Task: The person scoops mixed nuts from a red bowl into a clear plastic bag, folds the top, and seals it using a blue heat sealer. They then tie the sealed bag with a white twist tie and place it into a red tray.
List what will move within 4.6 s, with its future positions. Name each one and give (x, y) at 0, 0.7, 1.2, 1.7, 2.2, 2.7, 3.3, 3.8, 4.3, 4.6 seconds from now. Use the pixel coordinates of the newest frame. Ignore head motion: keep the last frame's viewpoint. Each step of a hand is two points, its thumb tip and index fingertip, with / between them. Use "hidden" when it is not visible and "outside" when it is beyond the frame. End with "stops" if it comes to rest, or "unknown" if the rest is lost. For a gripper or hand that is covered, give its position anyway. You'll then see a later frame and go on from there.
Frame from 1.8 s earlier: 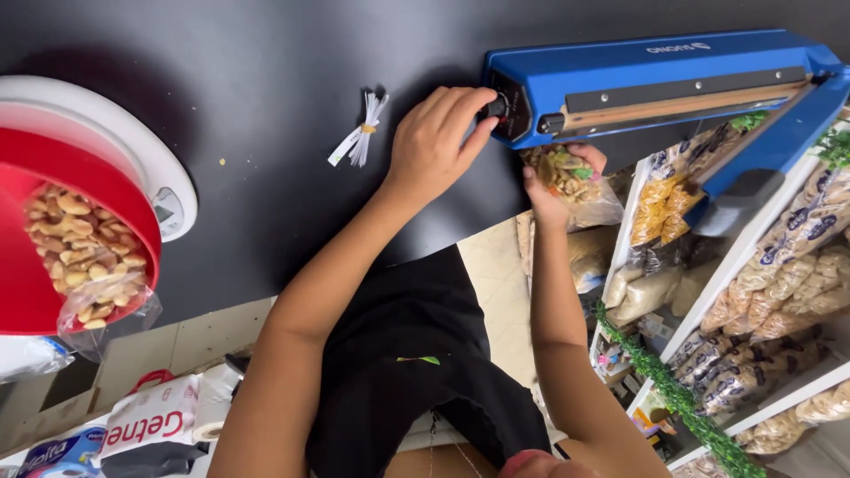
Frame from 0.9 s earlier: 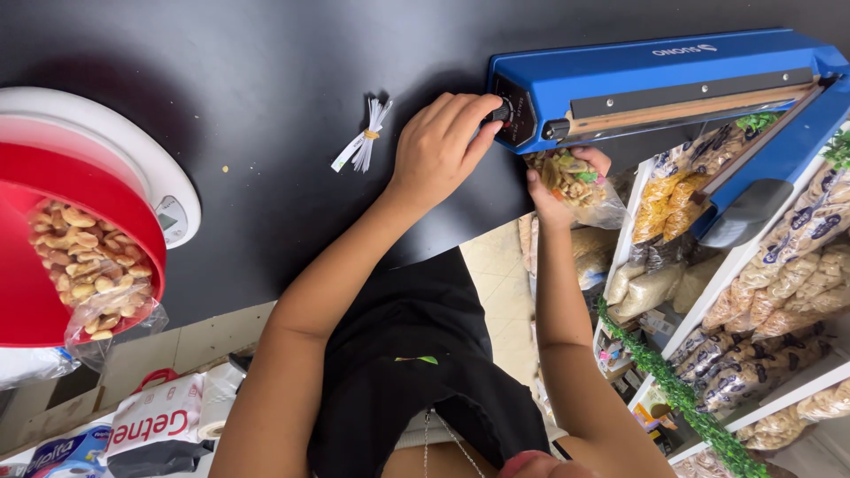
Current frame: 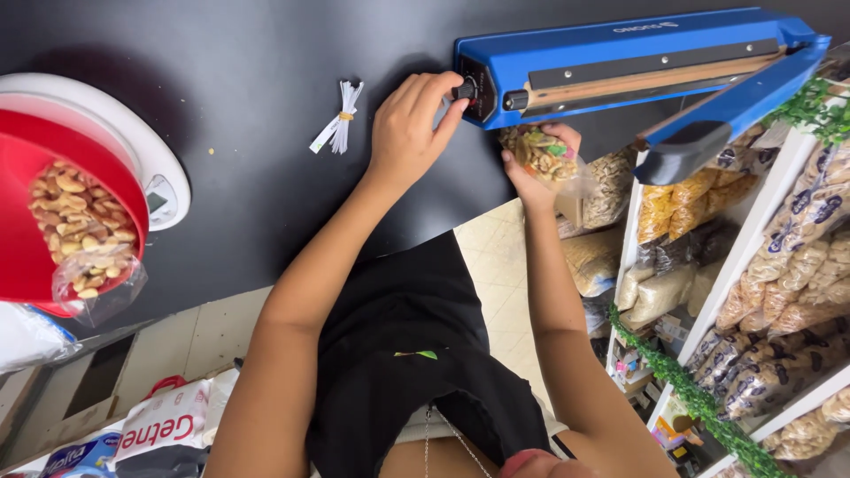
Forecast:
small clear bag of mixed nuts: (546, 157) (542, 150) (541, 150) (540, 151) (543, 150) (546, 142) (583, 181) (622, 161) (621, 156) (643, 168)
left hand: (461, 95)/(459, 84) (463, 95)/(457, 84) (464, 95)/(458, 85) (464, 95)/(460, 85) (463, 98)/(453, 73) (519, 173)/(529, 163) (647, 174)/(642, 167) (667, 130)/(656, 110) (634, 89)/(634, 85) (706, 151)/(691, 150)
right hand: (506, 151)/(548, 130) (507, 151)/(548, 129) (505, 150)/(547, 129) (506, 150)/(546, 129) (509, 150)/(550, 129) (509, 152)/(553, 116) (533, 201)/(553, 138) (625, 153)/(617, 116) (646, 150)/(605, 154) (617, 166)/(615, 123)

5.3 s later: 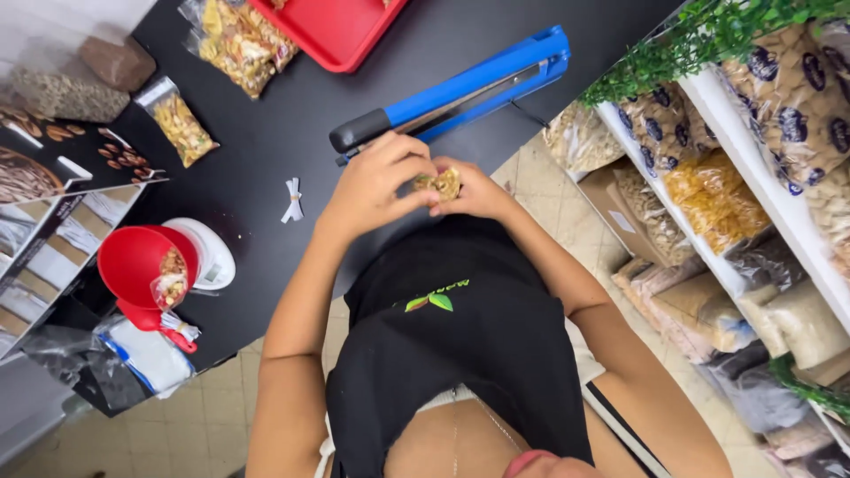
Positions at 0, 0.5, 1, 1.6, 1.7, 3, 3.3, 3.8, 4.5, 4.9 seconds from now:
small clear bag of mixed nuts: (442, 183) (441, 179) (442, 175) (436, 172) (435, 169) (431, 139) stops
left hand: (443, 194)/(432, 176) (435, 178)/(434, 175) (443, 169)/(433, 170) (436, 155)/(432, 148) (436, 150)/(432, 143) (411, 123)/(384, 125) (393, 117)/(399, 117) (396, 111)/(397, 111) (408, 110)/(411, 103) (410, 117)/(411, 114)
right hand: (428, 214)/(426, 171) (421, 218)/(422, 158) (420, 214)/(422, 148) (438, 147)/(428, 137) (434, 143)/(428, 134) (436, 102)/(447, 116) (435, 94)/(446, 112) (435, 83)/(431, 85) (430, 82)/(433, 87) (434, 89)/(431, 77)

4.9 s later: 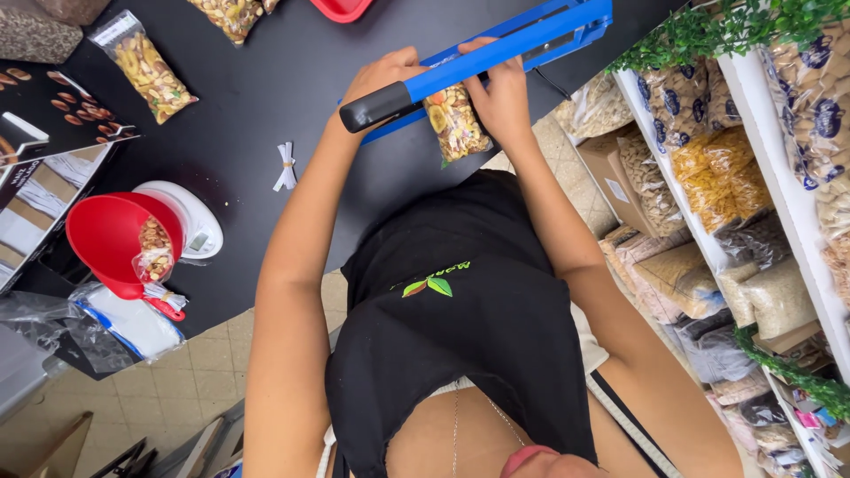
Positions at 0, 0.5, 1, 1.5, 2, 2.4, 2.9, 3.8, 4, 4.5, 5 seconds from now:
left hand: (428, 90)/(429, 85) (429, 90)/(426, 95) (413, 69)/(432, 53) (413, 119)/(449, 76) (410, 121)/(422, 56) (388, 125)/(413, 76) (410, 113)/(439, 87) (436, 110)/(455, 69) (439, 109)/(456, 67) (436, 103)/(457, 68) (433, 102)/(456, 70)
right hand: (462, 63)/(459, 48) (441, 150)/(436, 99) (441, 140)/(436, 95) (441, 140)/(434, 98) (440, 137)/(434, 95) (442, 139)/(436, 97) (442, 140)/(436, 95) (449, 150)/(477, 88) (461, 157)/(471, 112) (457, 167)/(460, 120) (469, 123)/(459, 114)

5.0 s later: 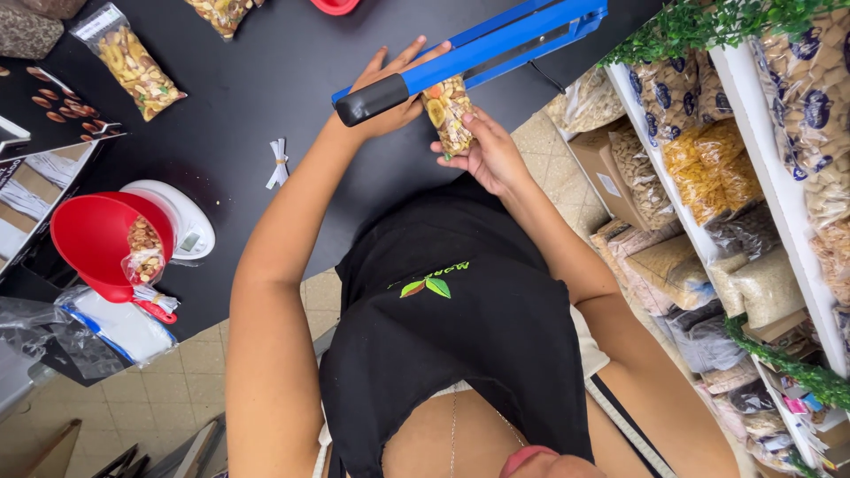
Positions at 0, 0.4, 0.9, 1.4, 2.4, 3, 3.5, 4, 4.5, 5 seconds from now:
left hand: (427, 95)/(449, 62) (413, 107)/(438, 42) (337, 40)/(356, 5) (398, 93)/(389, 60) (393, 93)/(387, 82) (392, 92)/(389, 82) (390, 92)/(388, 83) (387, 89)/(381, 92) stops

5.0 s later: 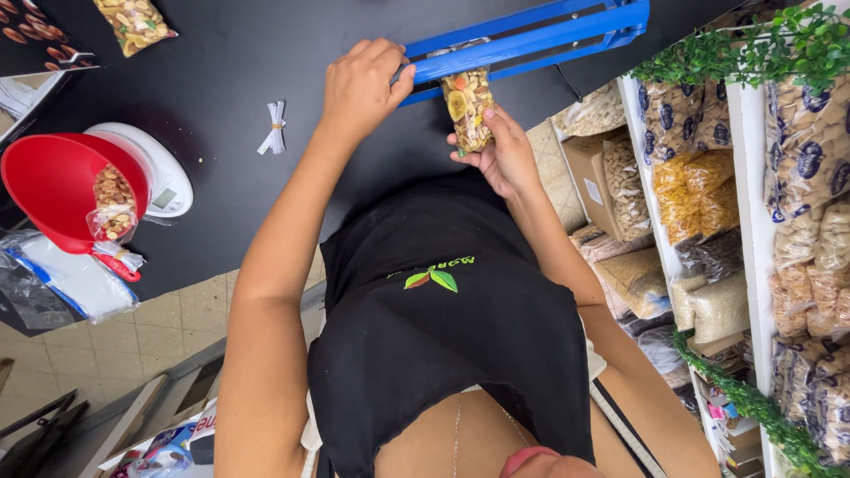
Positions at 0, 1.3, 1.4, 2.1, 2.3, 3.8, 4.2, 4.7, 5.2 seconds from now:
left hand: (410, 66)/(398, 67) (400, 124)/(401, 76) (390, 127)/(368, 71) (415, 99)/(424, 56) (463, 89)/(481, 77) (428, 56)/(438, 32) (425, 55)/(436, 33) (469, 43)/(464, 28) (483, 44)/(478, 47)

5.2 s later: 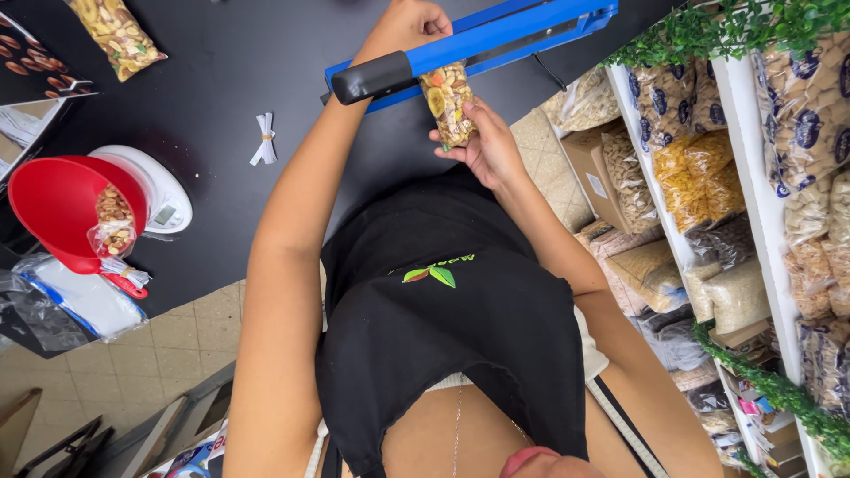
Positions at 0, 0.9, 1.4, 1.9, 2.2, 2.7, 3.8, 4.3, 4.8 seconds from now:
small clear bag of mixed nuts: (449, 104) (429, 131) (395, 141) (375, 147) (368, 147) (368, 146) (361, 154) (360, 155) (369, 140)
bundle of white twist ties: (266, 138) (266, 138) (266, 138) (266, 138) (266, 138) (266, 138) (266, 138) (260, 151) (250, 165)
single white twist tie: hidden hidden hidden hidden hidden hidden hidden (239, 157) (415, 158)
left hand: (454, 41)/(450, 44) (411, 103)/(410, 92) (384, 147)/(378, 153) (367, 141)/(368, 135) (357, 134)/(349, 135) (353, 131)/(354, 133) (245, 166)/(241, 154) (234, 169)/(235, 160) (401, 163)/(398, 159)
right hand: (463, 104)/(452, 99) (444, 153)/(432, 110) (397, 155)/(379, 115) (383, 143)/(383, 143) (385, 136)/(386, 133) (383, 132)/(379, 134) (365, 143)/(363, 139) (371, 148)/(373, 138) (405, 160)/(409, 155)

